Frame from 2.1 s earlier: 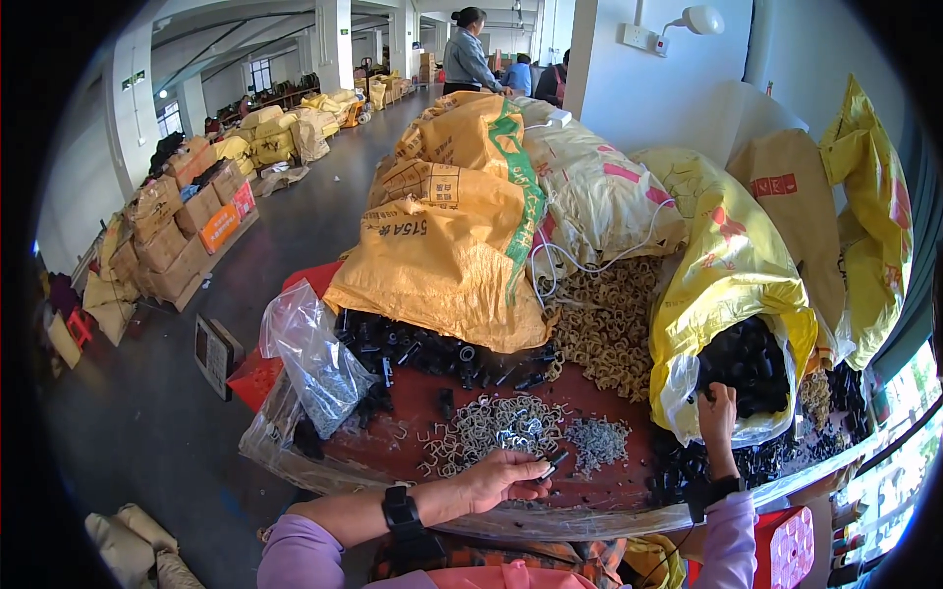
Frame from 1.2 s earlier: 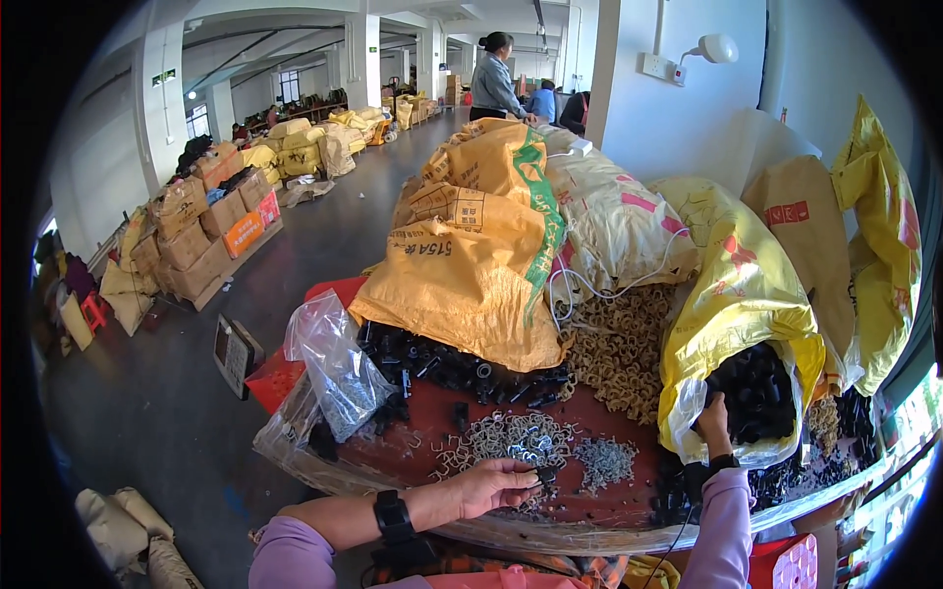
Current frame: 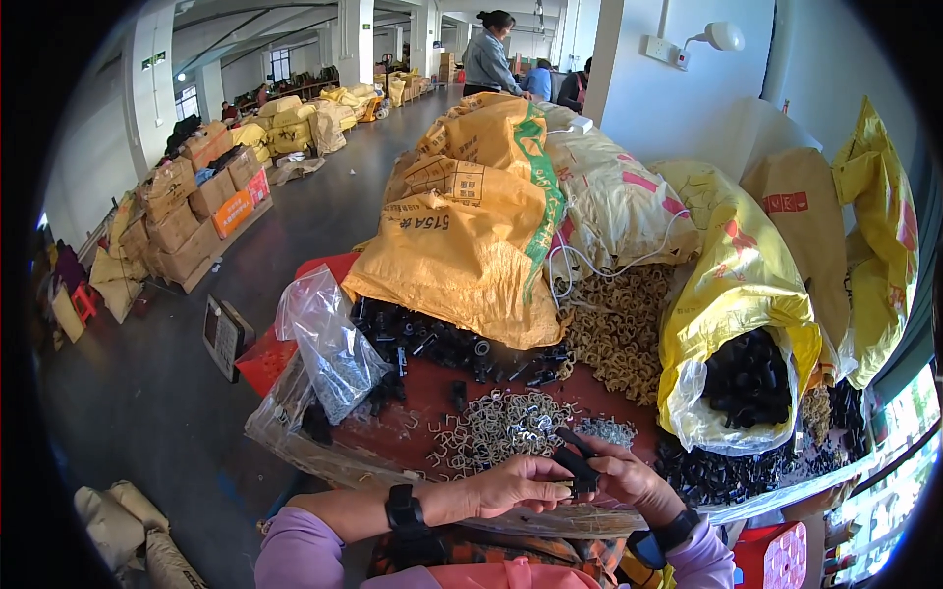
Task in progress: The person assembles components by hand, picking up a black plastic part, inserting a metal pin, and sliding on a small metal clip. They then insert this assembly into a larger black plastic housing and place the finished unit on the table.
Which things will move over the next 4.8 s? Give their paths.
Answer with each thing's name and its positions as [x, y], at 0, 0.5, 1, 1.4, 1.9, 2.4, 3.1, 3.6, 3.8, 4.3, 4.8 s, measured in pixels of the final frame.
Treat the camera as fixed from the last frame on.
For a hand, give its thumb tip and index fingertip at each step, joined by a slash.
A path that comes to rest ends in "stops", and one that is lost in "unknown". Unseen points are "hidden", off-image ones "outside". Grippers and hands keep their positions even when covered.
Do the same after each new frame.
small black plastic part with lever and metal clip: [566, 480] [556, 467] [550, 460] [546, 465] [544, 477] [543, 477] [537, 484] [516, 444] [524, 452] [541, 461] hidden
large black plastic housing: [576, 465] [575, 470] [569, 460] [576, 468] [570, 477] [569, 473] [562, 475] [534, 455] [538, 464] [559, 472] [555, 498]
left hand: [563, 490]/[573, 477] [556, 483]/[563, 474] [542, 463]/[551, 462] [534, 460]/[538, 457] [536, 480]/[540, 475] [536, 473]/[539, 471] [537, 474]/[537, 474] [522, 425]/[528, 420] [530, 431]/[534, 427] [540, 433]/[545, 444] [546, 410]/[555, 425]
right hand: [597, 463]/[571, 441] [594, 455]/[566, 444] [567, 473]/[569, 435] [577, 474]/[577, 450] [557, 486]/[559, 470] [555, 476]/[556, 461] [552, 471]/[553, 464] [541, 482]/[540, 422] [553, 472]/[527, 418] [577, 472]/[542, 422] [590, 476]/[533, 464]

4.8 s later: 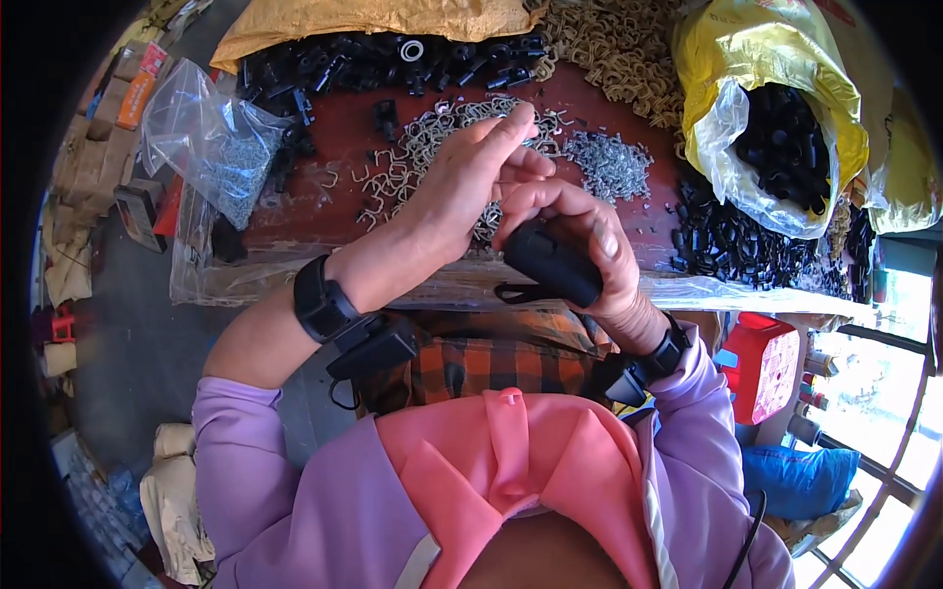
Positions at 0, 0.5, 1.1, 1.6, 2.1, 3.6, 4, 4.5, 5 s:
large black plastic housing: [553, 265] [545, 272] [690, 312] hidden hidden hidden hidden hidden hidden
small black plastic part: [386, 118] [386, 118] [386, 118] [374, 112] [368, 145] [541, 169] [550, 168] stops
left hand: [520, 106]/[539, 138] [530, 128]/[555, 159] [495, 121]/[487, 109] [382, 110]/[387, 93] [358, 135]/[387, 116] [562, 196]/[555, 183] [574, 186]/[558, 172] [588, 186]/[564, 188] [593, 184]/[580, 186]
right hand: [619, 228]/[508, 202] [594, 241]/[507, 225] [728, 308]/[666, 284] [665, 285]/[665, 269] [591, 203]/[590, 196] [574, 201]/[572, 164] [575, 196]/[582, 157] [591, 196]/[572, 201] [606, 190]/[587, 201]

